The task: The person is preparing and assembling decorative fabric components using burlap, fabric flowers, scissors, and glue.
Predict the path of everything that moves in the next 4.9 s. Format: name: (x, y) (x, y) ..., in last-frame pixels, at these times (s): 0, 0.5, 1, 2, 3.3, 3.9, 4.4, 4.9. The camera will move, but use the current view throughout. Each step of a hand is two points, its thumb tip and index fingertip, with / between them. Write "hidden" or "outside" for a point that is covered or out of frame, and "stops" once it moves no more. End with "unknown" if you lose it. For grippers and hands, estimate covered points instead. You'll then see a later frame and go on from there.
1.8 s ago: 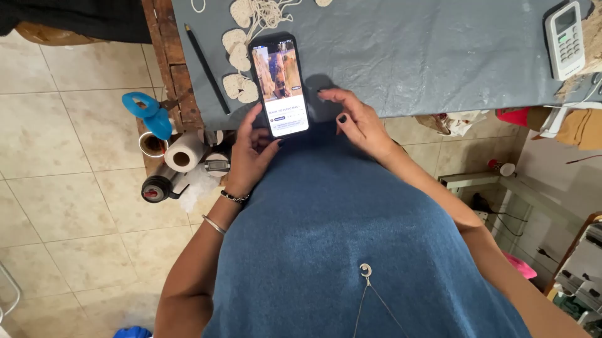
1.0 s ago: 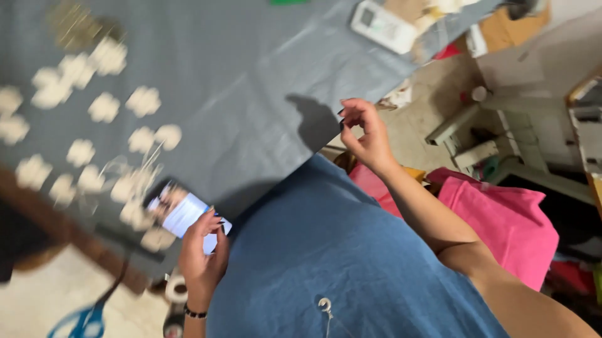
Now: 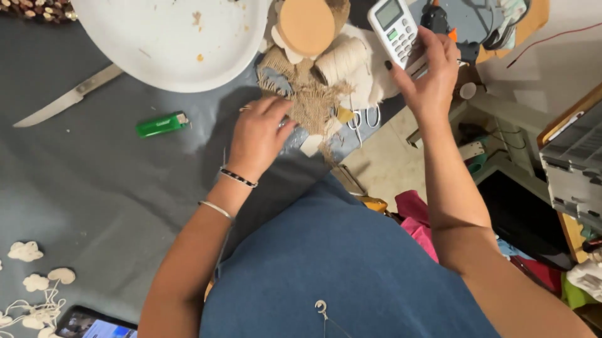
white remote control: (399, 34) (384, 26) (382, 21) stops
frayed burlap scrap: (313, 105) (311, 138) (318, 114) stops
round tan disc: (306, 25) (306, 25) (306, 25) outside (166, 239) (135, 241) (155, 240) (185, 201)
stack of cream fabric flower cutouts: (288, 49) (288, 49) (288, 49) (319, 4) (193, 247) (188, 249) (193, 241) (232, 228)
left hand: (292, 122)/(292, 104) (290, 135)/(290, 123) (287, 111)/(289, 105) (217, 212)/(210, 199) (188, 251)/(183, 240) (150, 262)/(139, 249) (177, 253)/(158, 239) (202, 233)/(173, 195)
right hand: (396, 63)/(420, 29) (387, 46)/(408, 15) (357, 43)/(358, 27) outside (193, 254)/(185, 242) (191, 267)/(185, 264) (183, 254)/(184, 240) (225, 237)/(223, 233)

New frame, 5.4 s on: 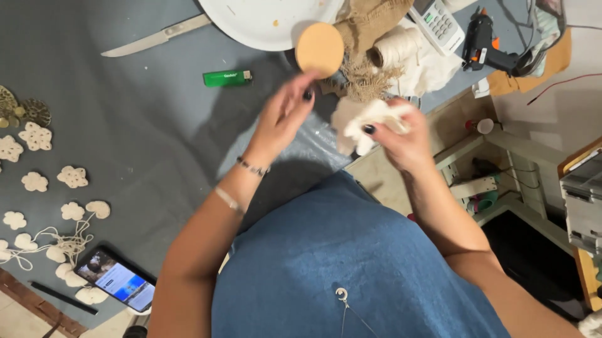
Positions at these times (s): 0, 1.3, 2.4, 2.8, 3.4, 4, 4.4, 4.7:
stack of cream fabric flower cutouts: (372, 124) (239, 172) (223, 182) (229, 178) (229, 188) (228, 194) (187, 203) (82, 230)
left hand: (312, 98)/(312, 72) (209, 176)/(223, 167) (213, 193)/(214, 179) (211, 191)/(207, 172) (210, 192)/(217, 177) (213, 194)/(219, 185) (174, 210)/(171, 194) (101, 232)/(68, 220)
right hand: (370, 132)/(381, 118) (247, 169)/(243, 158) (226, 177)/(209, 159) (238, 170)/(224, 159) (225, 177)/(212, 173) (214, 199)/(210, 192) (191, 195)/(177, 196) (199, 194)/(188, 192)

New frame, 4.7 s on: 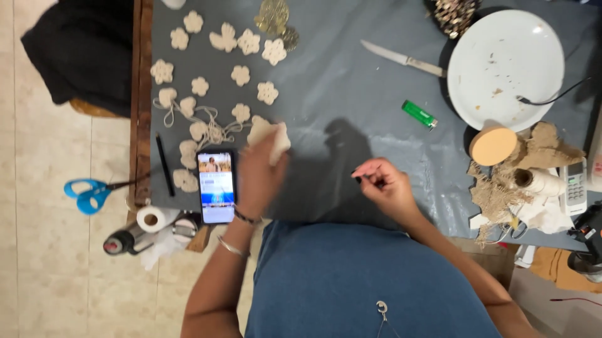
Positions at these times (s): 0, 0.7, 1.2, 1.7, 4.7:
left hand: (289, 152)/(285, 127) (343, 178)/(347, 176) (353, 167)/(359, 168) (357, 173)/(362, 172) unknown
right hand: (361, 178)/(360, 171) (408, 155)/(353, 155) (412, 150)/(358, 150) (408, 154)/(356, 154) (432, 233)/(422, 232)

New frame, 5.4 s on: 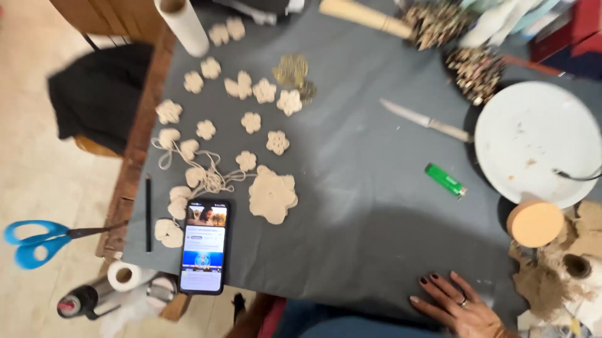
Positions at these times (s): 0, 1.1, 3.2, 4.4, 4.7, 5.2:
left hand: (286, 331)/(290, 317) (275, 305)/(282, 288) unknown
right hand: (433, 334)/(417, 299) (419, 336)/(411, 305) outside/(412, 332) (407, 64)/(403, 60) unknown

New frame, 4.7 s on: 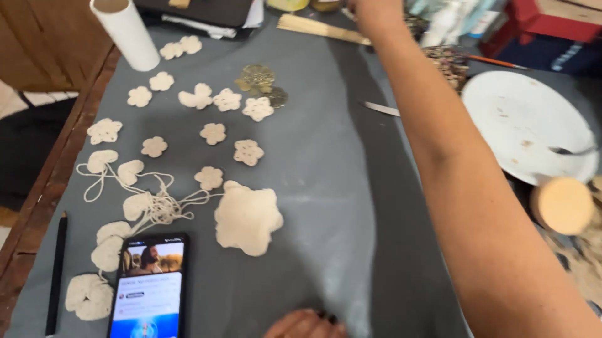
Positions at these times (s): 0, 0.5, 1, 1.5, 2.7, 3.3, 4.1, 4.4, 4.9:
small white fabric bud on a stem: hidden hidden hidden (427, 187) (410, 186) (417, 185) (436, 186) (431, 185) (433, 194)

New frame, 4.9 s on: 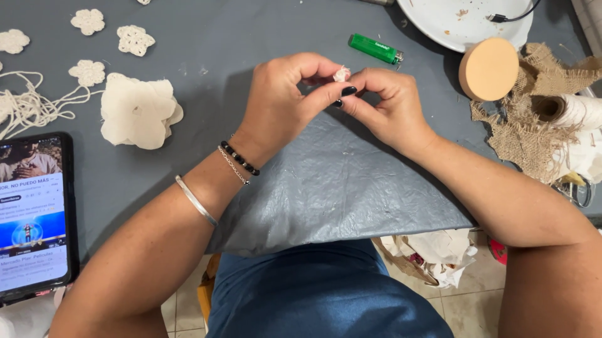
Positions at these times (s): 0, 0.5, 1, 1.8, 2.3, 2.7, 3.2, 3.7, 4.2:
small white fabric bud on a stem: (341, 75) (337, 87) (332, 64) (333, 67) (338, 80) (340, 71) (342, 72) (348, 74) (350, 69)
left hand: (349, 85)/(345, 80) (347, 93)/(350, 90) (330, 76)/(345, 47) (347, 87)/(346, 81) (346, 93)/(348, 77) (348, 83)/(342, 92) (347, 88)/(348, 86) (351, 89)/(352, 85) (352, 88)/(347, 96)
right hand: (340, 97)/(343, 95) (336, 100)/(350, 97) (337, 94)/(342, 92) (343, 92)/(338, 90) (336, 95)/(337, 94) (334, 95)/(330, 104) (345, 92)/(336, 92) (340, 101)/(333, 108) (342, 107)/(324, 115)

